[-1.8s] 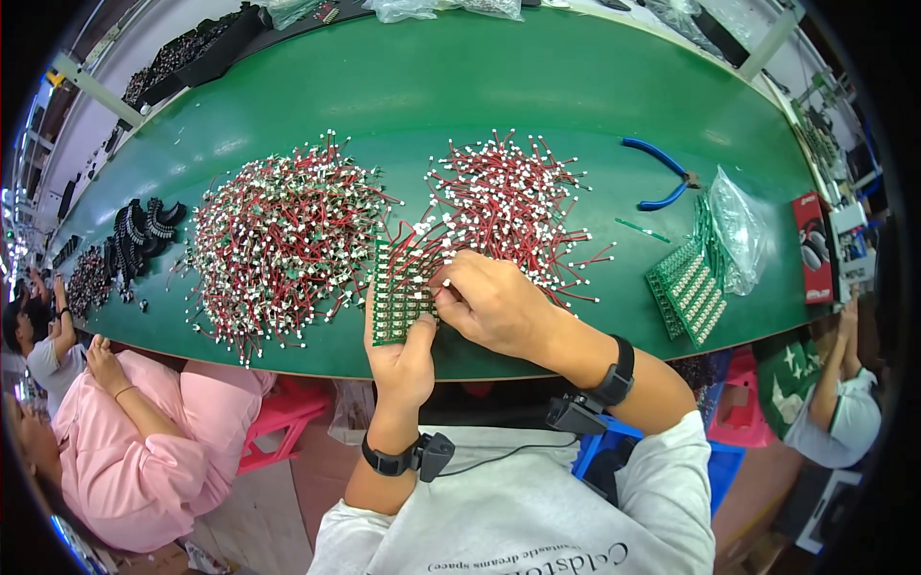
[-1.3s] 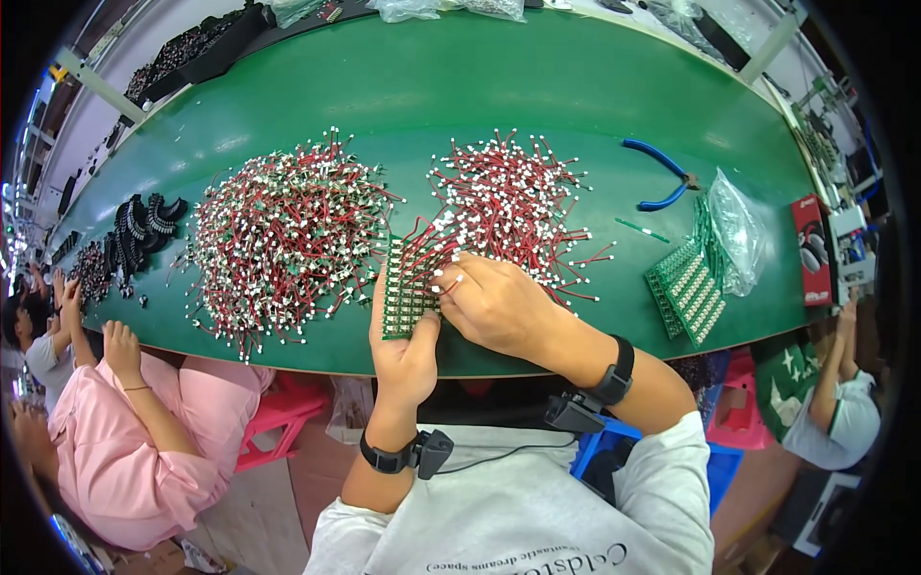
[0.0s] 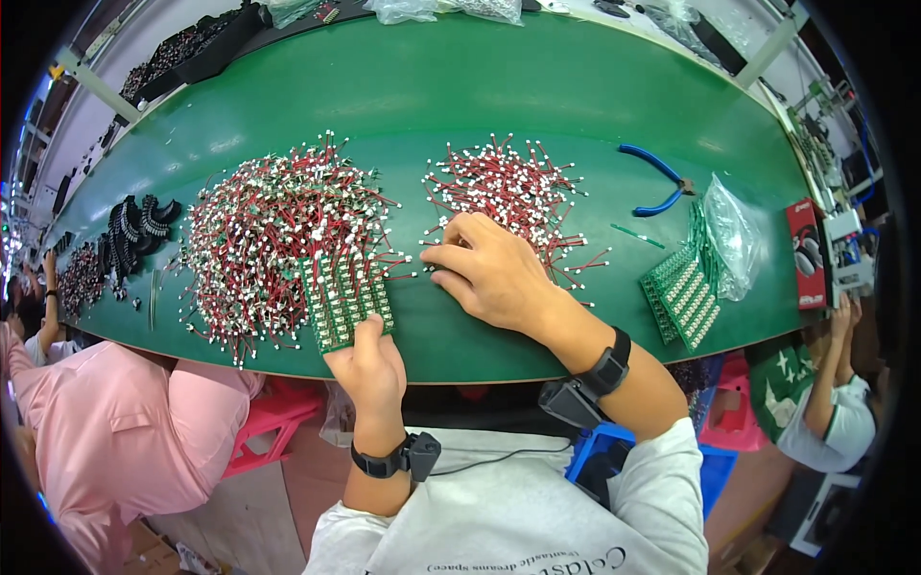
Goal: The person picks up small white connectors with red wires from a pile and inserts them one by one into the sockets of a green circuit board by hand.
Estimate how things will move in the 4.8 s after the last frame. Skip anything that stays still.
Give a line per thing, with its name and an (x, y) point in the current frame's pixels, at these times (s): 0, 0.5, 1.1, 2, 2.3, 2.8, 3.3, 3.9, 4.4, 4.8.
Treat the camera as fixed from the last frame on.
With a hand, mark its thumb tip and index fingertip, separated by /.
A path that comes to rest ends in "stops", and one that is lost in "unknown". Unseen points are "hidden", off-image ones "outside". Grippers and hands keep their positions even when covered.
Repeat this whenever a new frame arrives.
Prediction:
green circuit board: (347, 300) (351, 302) (353, 301) (377, 299) (383, 300) (391, 295) (393, 295) (395, 293) (362, 299) (365, 296)
red wire with white connectors: (432, 263) (447, 247) (446, 236) (425, 278) (426, 277) (426, 280) (422, 284) (424, 284) hidden hidden
left hand: (375, 314)/(343, 276) (379, 316)/(348, 280) (381, 316)/(343, 279) (404, 324)/(371, 274) (405, 322)/(374, 274) (416, 316)/(395, 280) (418, 314)/(403, 286) (418, 321)/(401, 281) (386, 318)/(349, 269) (392, 316)/(355, 268)
right hand: (443, 276)/(433, 260) (448, 252)/(447, 246) (456, 241)/(441, 228) (431, 299)/(430, 290) (431, 300)/(432, 289) (428, 306)/(432, 297) (432, 305)/(437, 296) (430, 291)/(438, 284) (483, 270)/(464, 264) (472, 292)/(466, 286)

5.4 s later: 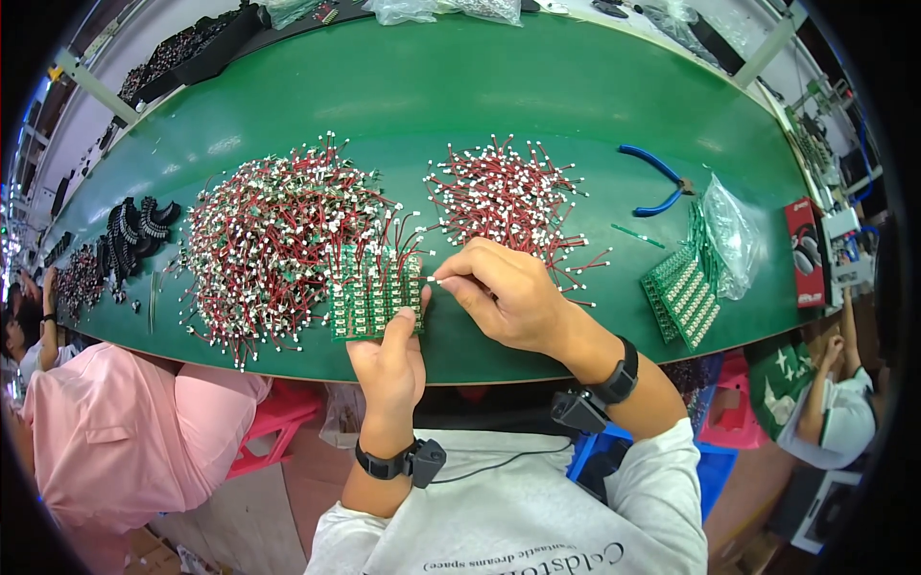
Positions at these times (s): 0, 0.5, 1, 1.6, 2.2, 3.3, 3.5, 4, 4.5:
green circuit board: (376, 295) (395, 290) (404, 294) (403, 294) (412, 294) (418, 296) (420, 293) (373, 297) (378, 298)
red wire with white connectors: (443, 279) (418, 328) (420, 300) (423, 304) (429, 303) (433, 300) (433, 297) hidden hidden
left hand: (411, 308)/(381, 269) (412, 316)/(395, 281) (429, 305)/(385, 254) (426, 305)/(383, 256) (447, 309)/(391, 257) (430, 313)/(399, 260) (433, 310)/(400, 257) (381, 304)/(355, 274) (383, 305)/(362, 275)
right hand: (448, 287)/(446, 276) (423, 330)/(425, 320) (424, 306)/(425, 299) (430, 312)/(428, 304) (435, 308)/(435, 305) (439, 298)/(447, 295) (437, 298)/(446, 295) (486, 261)/(471, 254) (471, 262)/(468, 255)

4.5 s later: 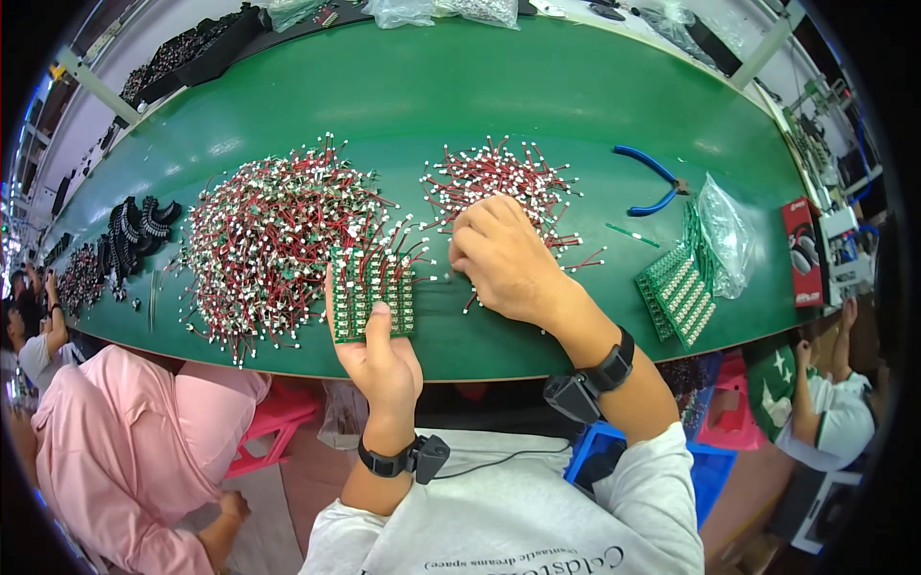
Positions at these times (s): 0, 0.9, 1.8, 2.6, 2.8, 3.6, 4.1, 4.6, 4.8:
green circuit board: (373, 296) (377, 291) (397, 288) (404, 286) (396, 290) (380, 289) (392, 289) (400, 286) (402, 282)
red wire with white connectors: (456, 264) (454, 240) (413, 290) (420, 296) hidden hidden hidden hidden hidden
red wire with white connectors: hidden hidden hidden hidden hidden (437, 293) (413, 291) (420, 290) (421, 289)
left hand: (378, 303)/(357, 273) (385, 302)/(359, 272) (425, 303)/(376, 258) (422, 310)/(390, 256) (412, 308)/(372, 261) (404, 306)/(369, 270) (417, 307)/(359, 260) (430, 313)/(372, 255) (426, 324)/(378, 256)
right hand: (464, 261)/(462, 254) (463, 239)/(457, 232) (417, 305)/(416, 292) (428, 298)/(430, 293) (438, 290)/(436, 275) (445, 299)/(439, 290) (422, 304)/(421, 293) (426, 306)/(430, 298) (428, 303)/(431, 297)

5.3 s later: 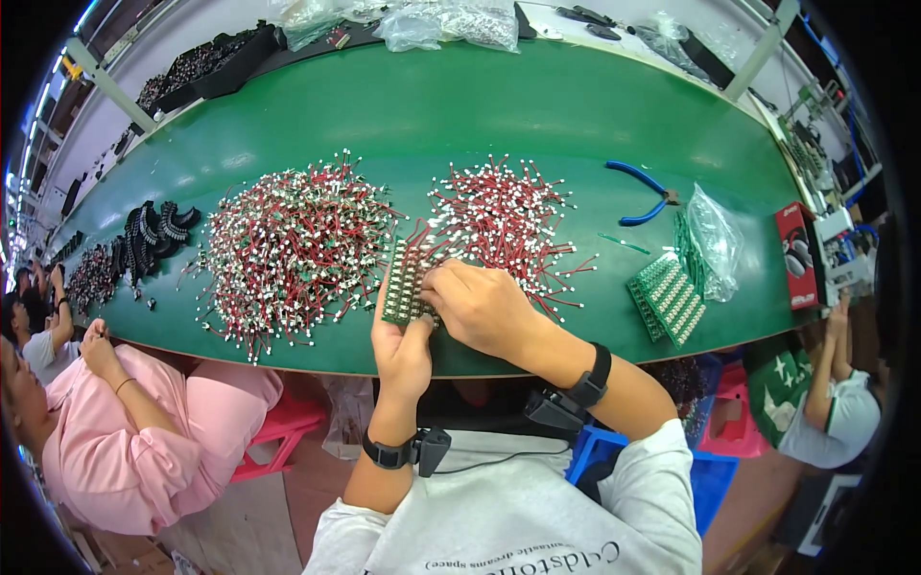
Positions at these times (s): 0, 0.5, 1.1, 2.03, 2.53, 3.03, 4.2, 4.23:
green circuit board: (407, 282) (392, 315) (406, 344) (406, 371) (412, 375) (420, 370) stops
red wire with white connectors: hidden (475, 334) (442, 363) (445, 372) (448, 372) (457, 365) (450, 352) (450, 352)
left hand: (425, 321)/(403, 265) (393, 346)/(376, 288) (415, 377)/(382, 298) (392, 409)/(386, 309) (372, 427)/(389, 306) (376, 415)/(402, 302) (379, 407)/(402, 304) (379, 408)/(402, 304)
right hand: (432, 295)/(436, 285) (482, 336)/(476, 332) (453, 371)/(443, 360) (446, 386)/(448, 376) (449, 389)/(446, 380) (451, 390)/(448, 379) stops

